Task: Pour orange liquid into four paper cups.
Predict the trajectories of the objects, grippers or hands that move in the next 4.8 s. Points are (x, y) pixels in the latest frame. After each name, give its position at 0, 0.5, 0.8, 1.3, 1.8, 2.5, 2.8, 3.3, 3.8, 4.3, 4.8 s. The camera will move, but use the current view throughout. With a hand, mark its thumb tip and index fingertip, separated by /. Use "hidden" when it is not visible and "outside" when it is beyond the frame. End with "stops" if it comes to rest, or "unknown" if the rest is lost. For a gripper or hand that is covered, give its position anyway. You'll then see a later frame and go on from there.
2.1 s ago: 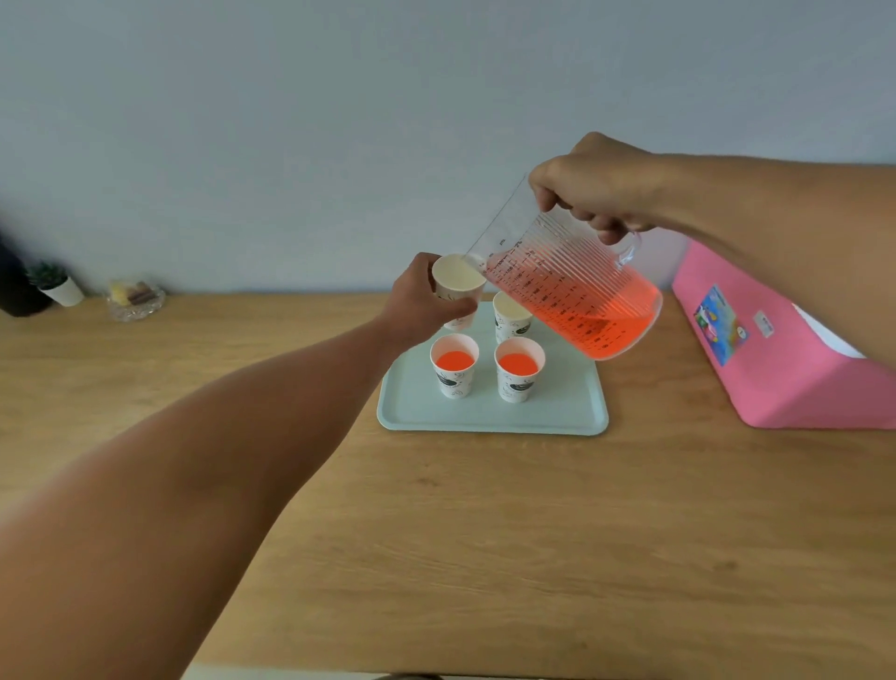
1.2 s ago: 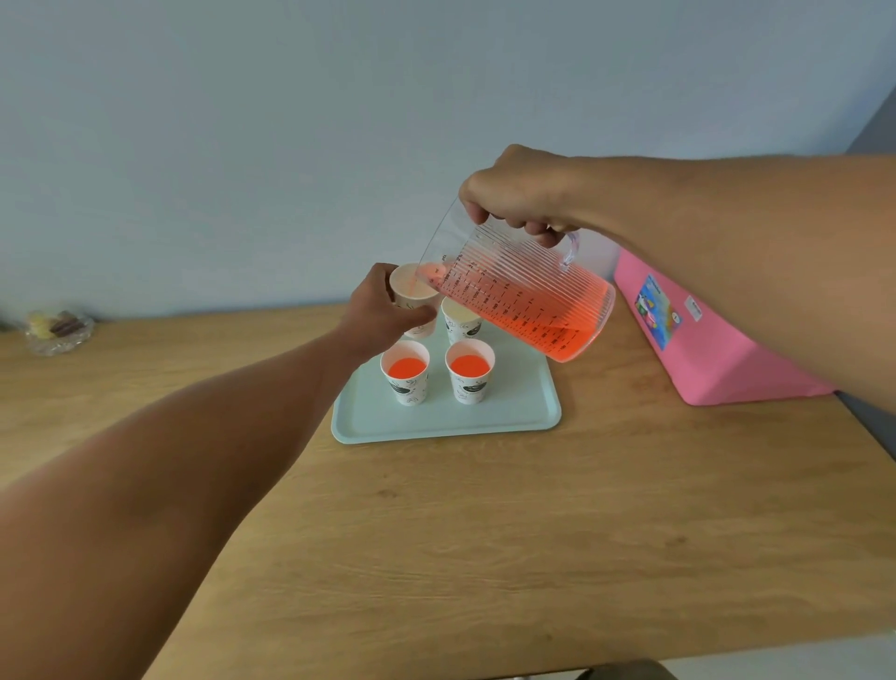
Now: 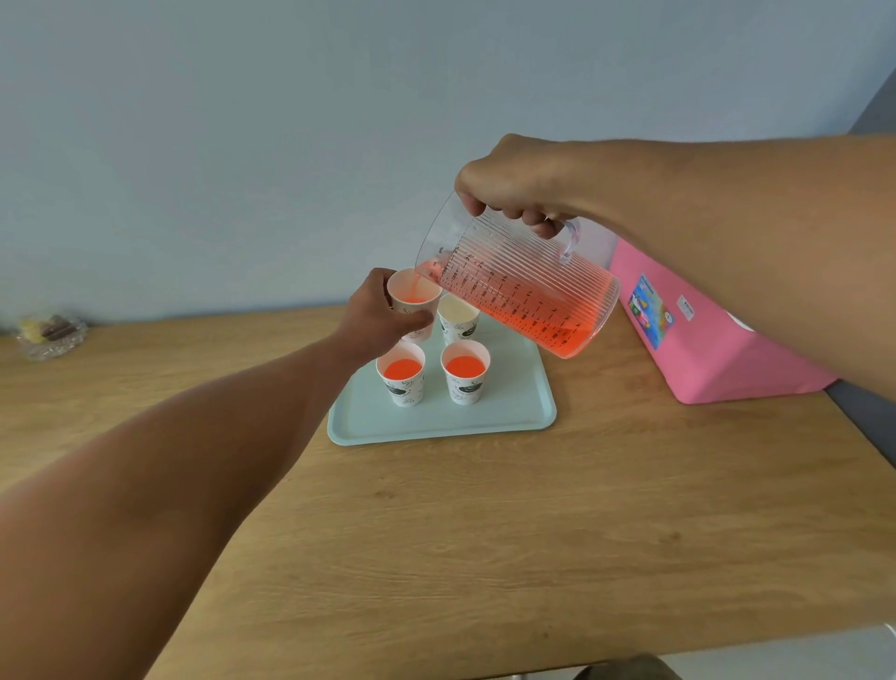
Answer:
clear plastic measuring pitcher: (518, 273) (518, 277) (517, 275) (511, 277) (498, 275) (519, 278) (523, 286) (512, 295) (533, 304) (565, 315) (577, 311)
white paper cup: (413, 300) (413, 302) (413, 299) (410, 299) (406, 290) (396, 312) (396, 320) (394, 322) (396, 336) stops
left hand: (431, 318)/(403, 283) (432, 320)/(403, 285) (431, 316)/(402, 282) (429, 313)/(400, 282) (421, 304)/(396, 264) (408, 326)/(387, 291) (406, 336)/(386, 301) (411, 340)/(387, 305) (374, 334)/(377, 289) (437, 333)/(446, 280) (459, 339)/(460, 293)
right hand: (480, 209)/(489, 202) (481, 210)/(491, 204) (482, 208)/(490, 200) (477, 209)/(487, 202) (504, 212)/(527, 198) (550, 223)/(575, 219) (556, 235)/(578, 232) (541, 246)/(566, 246) (560, 254)/(583, 257) (591, 267)/(600, 275) (595, 267)/(614, 275)

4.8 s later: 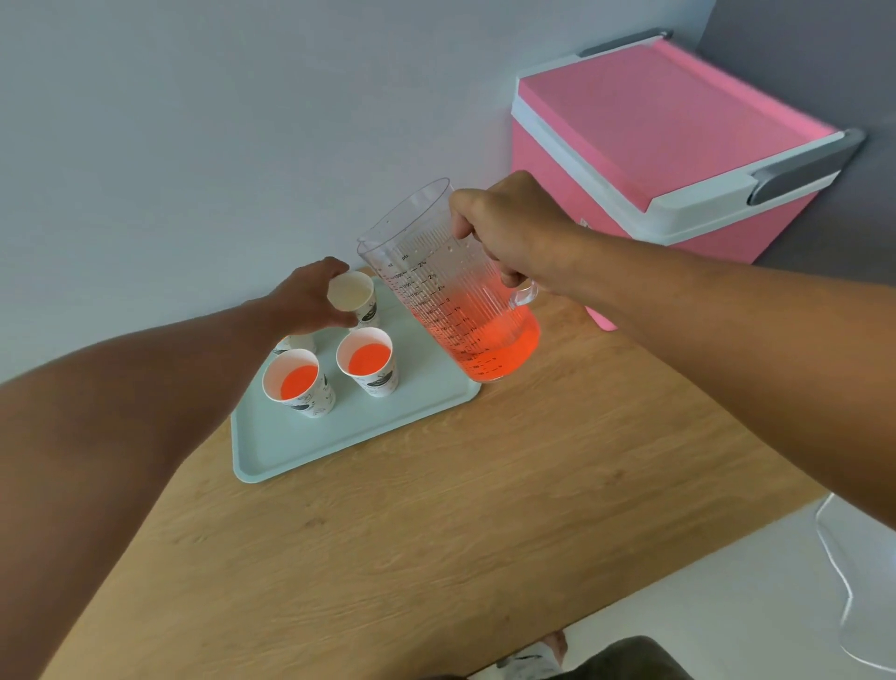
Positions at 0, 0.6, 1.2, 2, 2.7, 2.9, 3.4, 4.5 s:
clear plastic measuring pitcher: (451, 282) (438, 263) (412, 259) (393, 266) (398, 274) (397, 277) (411, 274) (420, 253)
white paper cup: (353, 297) (333, 274) (310, 288) (298, 299) (302, 303) (301, 305) (309, 306) (315, 298)
left hand: (357, 327)/(346, 274) (350, 296)/(326, 239) (330, 310)/(297, 251) (317, 317)/(289, 256) (319, 325)/(296, 263) (322, 324)/(298, 263) (328, 325)/(305, 265) (339, 315)/(309, 257)
right hand: (458, 224)/(482, 229) (420, 200)/(446, 184) (359, 180)/(374, 145) (323, 186)/(328, 154) (323, 196)/(334, 178) (322, 198)/(333, 184) (336, 201)/(342, 186) (337, 177)/(344, 165)

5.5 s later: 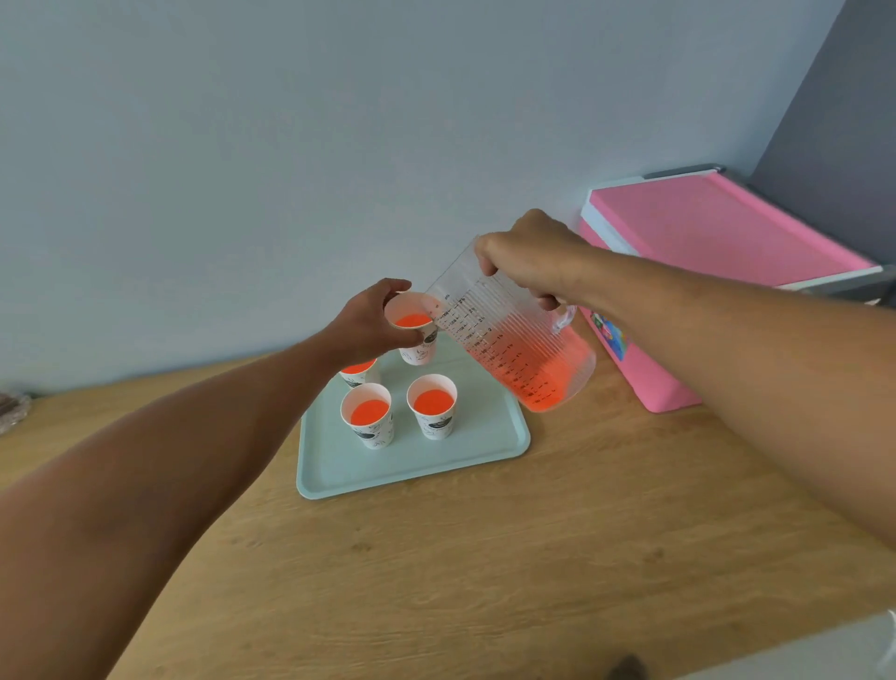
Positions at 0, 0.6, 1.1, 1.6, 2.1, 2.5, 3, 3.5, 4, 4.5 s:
clear plastic measuring pitcher: (511, 327) (517, 348) (512, 366) (509, 369) (506, 366) (508, 371) (518, 399) (601, 445) (802, 509) (853, 458)
white paper cup: (413, 324) (420, 336) (419, 351) stops
left hand: (424, 338)/(408, 287) (425, 352)/(417, 310) (422, 370)/(414, 328) (422, 374)/(412, 333) (399, 360)/(378, 316) (314, 400)/(302, 383) (321, 482)/(323, 472) (427, 516)/(431, 512) (623, 498)/(627, 492) (693, 465)/(703, 461)
right hand: (490, 265)/(508, 260) (560, 314)/(559, 342) (555, 340)/(544, 366) (550, 347)/(547, 378) (547, 344)/(543, 377) (548, 352)/(550, 384) (563, 387)/(568, 425) (666, 446)/(637, 470) outside/(871, 574) outside

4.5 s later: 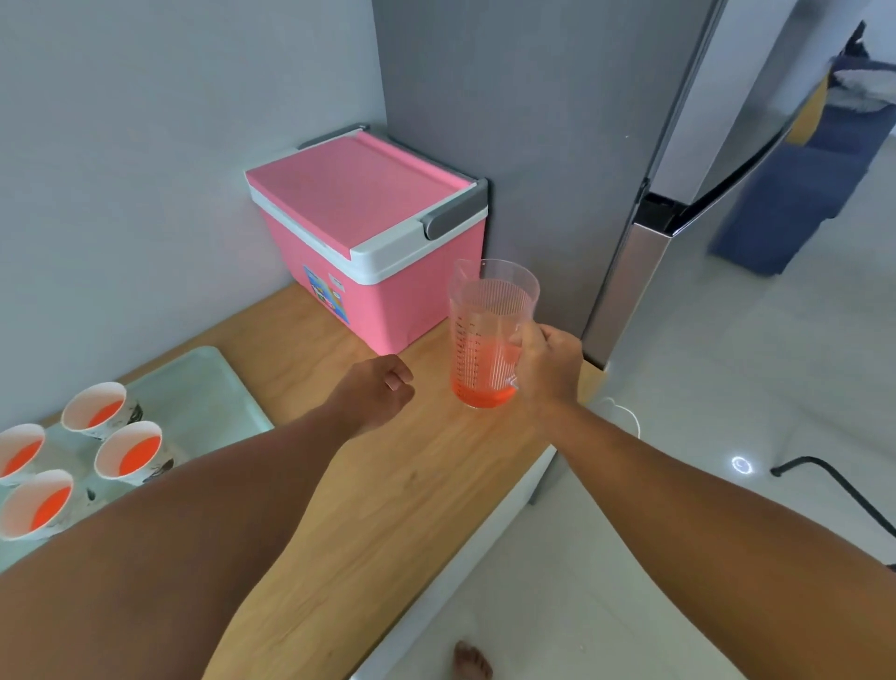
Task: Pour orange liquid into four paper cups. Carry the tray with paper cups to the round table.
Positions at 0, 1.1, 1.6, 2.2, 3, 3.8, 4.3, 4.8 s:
clear plastic measuring pitcher: (490, 334) (483, 320) (469, 337) stops
left hand: (404, 390)/(409, 384) (390, 404)/(393, 398) (314, 473)/(314, 462) (76, 622)/(73, 616) (73, 536)/(2, 539) (77, 510)/(15, 509) (33, 597)/outside outside
right hand: (524, 332)/(516, 355) (504, 331)/(507, 343) (469, 413)/(491, 408) (281, 461)/(306, 465) (161, 486)/(193, 430) (111, 500)/(147, 451) (216, 449)/(230, 414) (253, 415)/(276, 402)

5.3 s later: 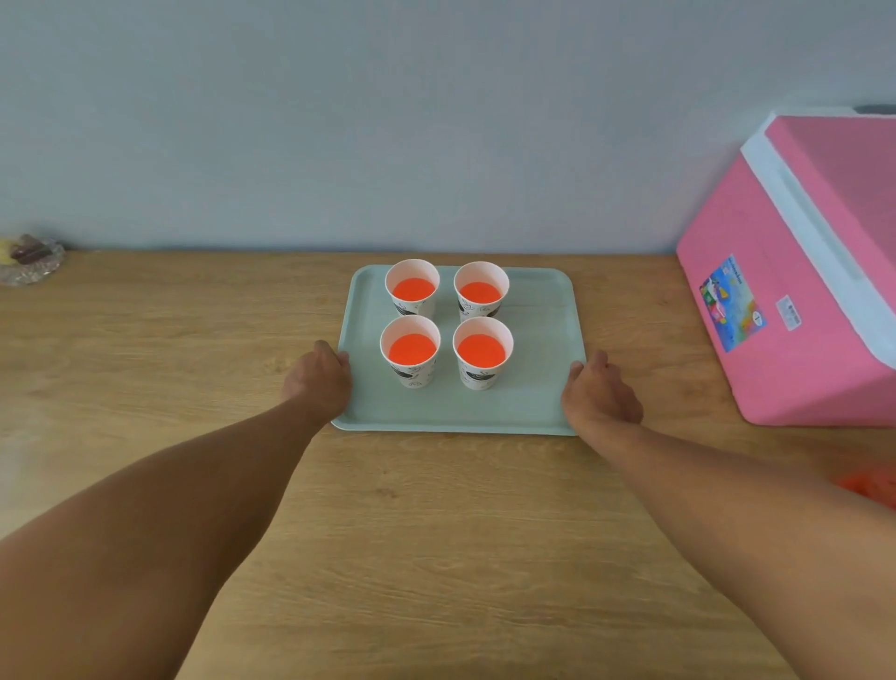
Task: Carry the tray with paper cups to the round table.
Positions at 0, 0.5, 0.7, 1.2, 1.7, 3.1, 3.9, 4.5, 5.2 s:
white paper cup: (412, 287) (399, 283) (397, 283) (421, 304) (519, 361) outside hidden hidden hidden
white paper cup: (480, 290) (469, 285) (469, 289) (504, 318) (612, 393) outside hidden hidden hidden
white paper cup: (410, 351) (397, 348) (393, 352) (406, 379) (483, 440) outside hidden hidden hidden
white paper cup: (482, 352) (469, 349) (470, 353) (494, 387) (576, 462) outside hidden hidden hidden
pale green tray: (461, 351) (451, 348) (448, 353) (469, 386) (549, 455) outside hidden hidden hidden
left hand: (336, 350)/(326, 363) (325, 351)/(314, 366) (317, 353)/(306, 368) (328, 367)/(317, 379) (401, 394)/(385, 400) outside outside outside unknown
right hand: (585, 361)/(597, 369) (580, 358)/(589, 375) (582, 368)/(590, 385) (624, 427)/(635, 445) (736, 562)/(738, 573) outside unknown

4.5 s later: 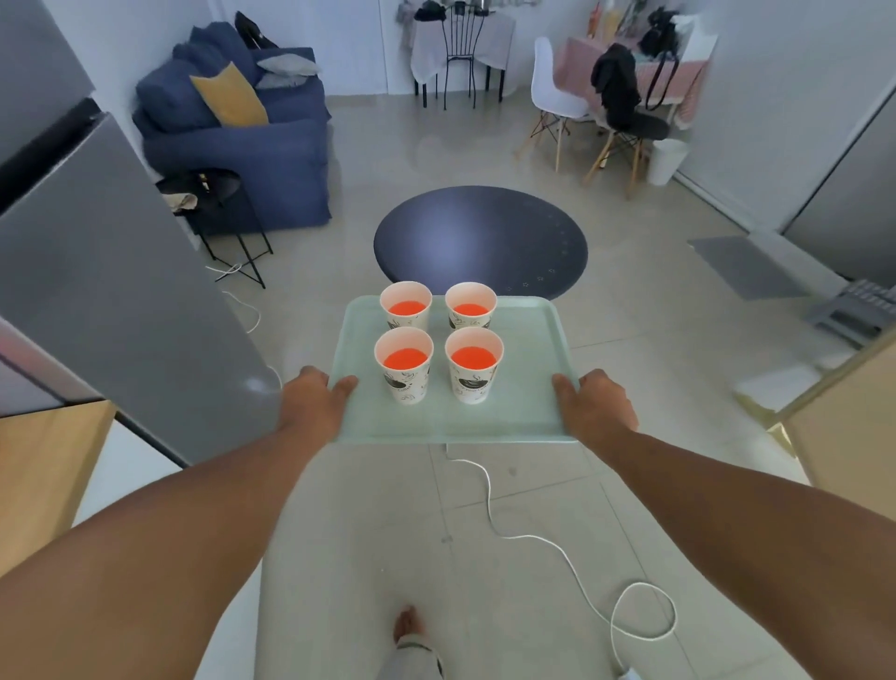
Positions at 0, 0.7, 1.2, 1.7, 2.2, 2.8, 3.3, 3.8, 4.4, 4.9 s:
white paper cup: (406, 306) (437, 238) (455, 202) (458, 192) (459, 189) (457, 207) (459, 218) stops
white paper cup: (470, 307) (491, 245) (500, 208) (498, 196) (495, 197) (491, 213) (491, 224) stops
white paper cup: (405, 365) (432, 285) (452, 242) (455, 226) (453, 221) (453, 236) (453, 246) stops
white paper cup: (473, 363) (488, 291) (500, 246) (498, 229) (492, 227) (489, 242) (489, 252) stops
pale green tray: (454, 369) (470, 292) (486, 246) (485, 229) (478, 224) (478, 236) (478, 245) stops
left hand: (349, 375)/(324, 392) (387, 286)/(366, 295) (415, 244)/(401, 252) (422, 224)/(415, 228) (422, 218)/(417, 221) (426, 232)/(421, 234) (428, 240)/(423, 241) (429, 243)/(421, 245) stops
right hand: (561, 375)/(583, 393) (561, 304)/(577, 324) (564, 255)/(574, 268) (554, 236)/(560, 245) (541, 234)/(548, 242) (535, 245)/(543, 251) (533, 255)/(540, 262) stops

